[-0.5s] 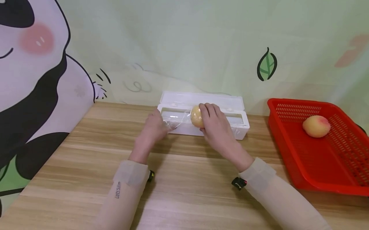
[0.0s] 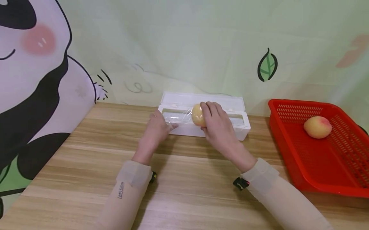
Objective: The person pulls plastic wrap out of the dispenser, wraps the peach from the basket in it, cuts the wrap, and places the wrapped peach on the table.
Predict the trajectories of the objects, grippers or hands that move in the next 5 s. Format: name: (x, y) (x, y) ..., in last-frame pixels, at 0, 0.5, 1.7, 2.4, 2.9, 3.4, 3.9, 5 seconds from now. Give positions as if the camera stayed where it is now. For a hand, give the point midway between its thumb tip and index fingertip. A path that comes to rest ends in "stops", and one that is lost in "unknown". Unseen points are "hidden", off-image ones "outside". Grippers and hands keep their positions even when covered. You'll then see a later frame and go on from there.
yellow-pink peach: (201, 115) (202, 115) (206, 110) (208, 106) (211, 107) (212, 114) (210, 133) (208, 143)
clear plastic wrap sheet: (184, 118) (185, 118) (188, 116) (190, 113) (191, 113) (191, 120) (191, 132) (192, 139)
right hand: (199, 116) (200, 116) (204, 112) (206, 108) (208, 108) (209, 116) (206, 133) (204, 140)

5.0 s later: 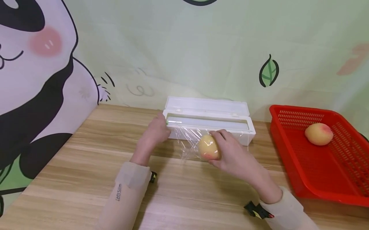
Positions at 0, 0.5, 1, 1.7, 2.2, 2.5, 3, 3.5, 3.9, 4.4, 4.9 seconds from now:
yellow-pink peach: (209, 147) (209, 147) (210, 144) (210, 139) (211, 137) (212, 136) (210, 132) (211, 130) stops
clear plastic wrap sheet: (193, 142) (193, 144) (198, 142) (203, 135) (205, 134) (206, 132) (204, 130) (200, 128) (197, 130) stops
left hand: (167, 125) (186, 122) (201, 138) (203, 139) (206, 136) (206, 134) (207, 130) (203, 123) (193, 125) (185, 123) (169, 115)
right hand: (205, 144) (205, 144) (204, 143) (206, 134) (207, 131) (209, 131) (207, 137) (209, 132) (208, 131) stops

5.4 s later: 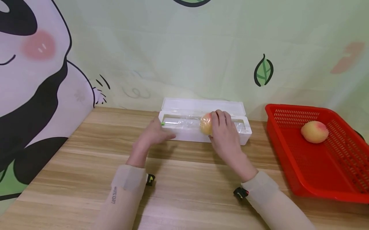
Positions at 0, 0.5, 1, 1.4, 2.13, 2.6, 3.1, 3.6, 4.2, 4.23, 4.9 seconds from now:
yellow-pink peach: (209, 124) (210, 124) (210, 119) (210, 116) (211, 114) (214, 113) (215, 114) (216, 131) (212, 149) (212, 150) (208, 156)
clear plastic wrap sheet: (193, 124) (194, 124) (194, 120) (193, 118) (193, 115) (194, 114) (195, 115) (195, 131) (193, 145) stops
right hand: (208, 124) (208, 123) (208, 117) (208, 113) (209, 111) (211, 110) (213, 111) (212, 128) (210, 145) (209, 146) (206, 152)

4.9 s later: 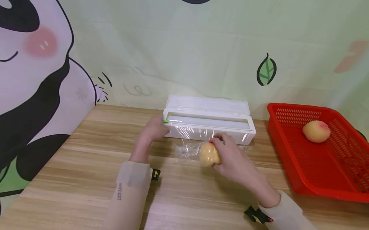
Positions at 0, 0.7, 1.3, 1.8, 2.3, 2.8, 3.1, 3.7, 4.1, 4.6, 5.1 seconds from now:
yellow-pink peach: (210, 154) (211, 150) (212, 148) (212, 143) (208, 139) (208, 137) (209, 137) (208, 136) (208, 133) (209, 130) (209, 128)
clear plastic wrap sheet: (195, 145) (200, 145) (204, 141) (205, 138) (205, 134) (205, 132) (206, 133) (205, 133) (199, 133) (193, 131) (193, 129)
left hand: (167, 122) (202, 145) (204, 143) (204, 137) (202, 130) (201, 128) (201, 127) (199, 125) (198, 124) (167, 116) (169, 126)
right hand: (207, 150) (208, 146) (211, 146) (213, 144) (208, 141) (205, 140) (209, 137) (205, 140) (205, 137) (206, 133) (206, 130)

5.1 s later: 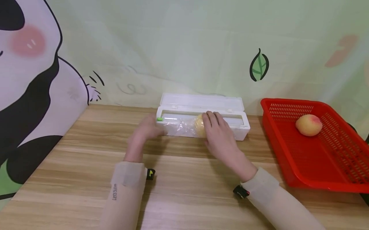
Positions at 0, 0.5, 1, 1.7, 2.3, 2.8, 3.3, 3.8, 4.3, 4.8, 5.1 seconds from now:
yellow-pink peach: (204, 125) (204, 124) (205, 117) (205, 109) (209, 113) (208, 133) (203, 148) stops
clear plastic wrap sheet: (188, 127) (188, 124) (189, 118) (187, 112) (189, 115) (188, 133) (186, 144) stops
right hand: (201, 127) (201, 125) (203, 117) (204, 109) (206, 112) (205, 132) (200, 147) (196, 147) (198, 147) (196, 148) (189, 141)

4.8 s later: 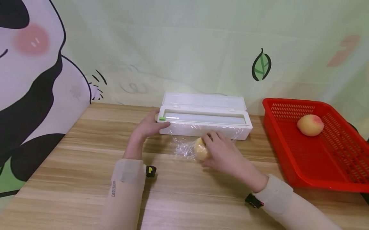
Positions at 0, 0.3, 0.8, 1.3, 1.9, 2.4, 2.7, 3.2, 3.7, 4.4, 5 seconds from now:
clear plastic wrap sheet: (190, 144) (189, 143) (183, 148) stops
right hand: (198, 147) (191, 140) (178, 131) (166, 125) (162, 126) (165, 125) (170, 126) (174, 128) (190, 130) (204, 129) (221, 131)

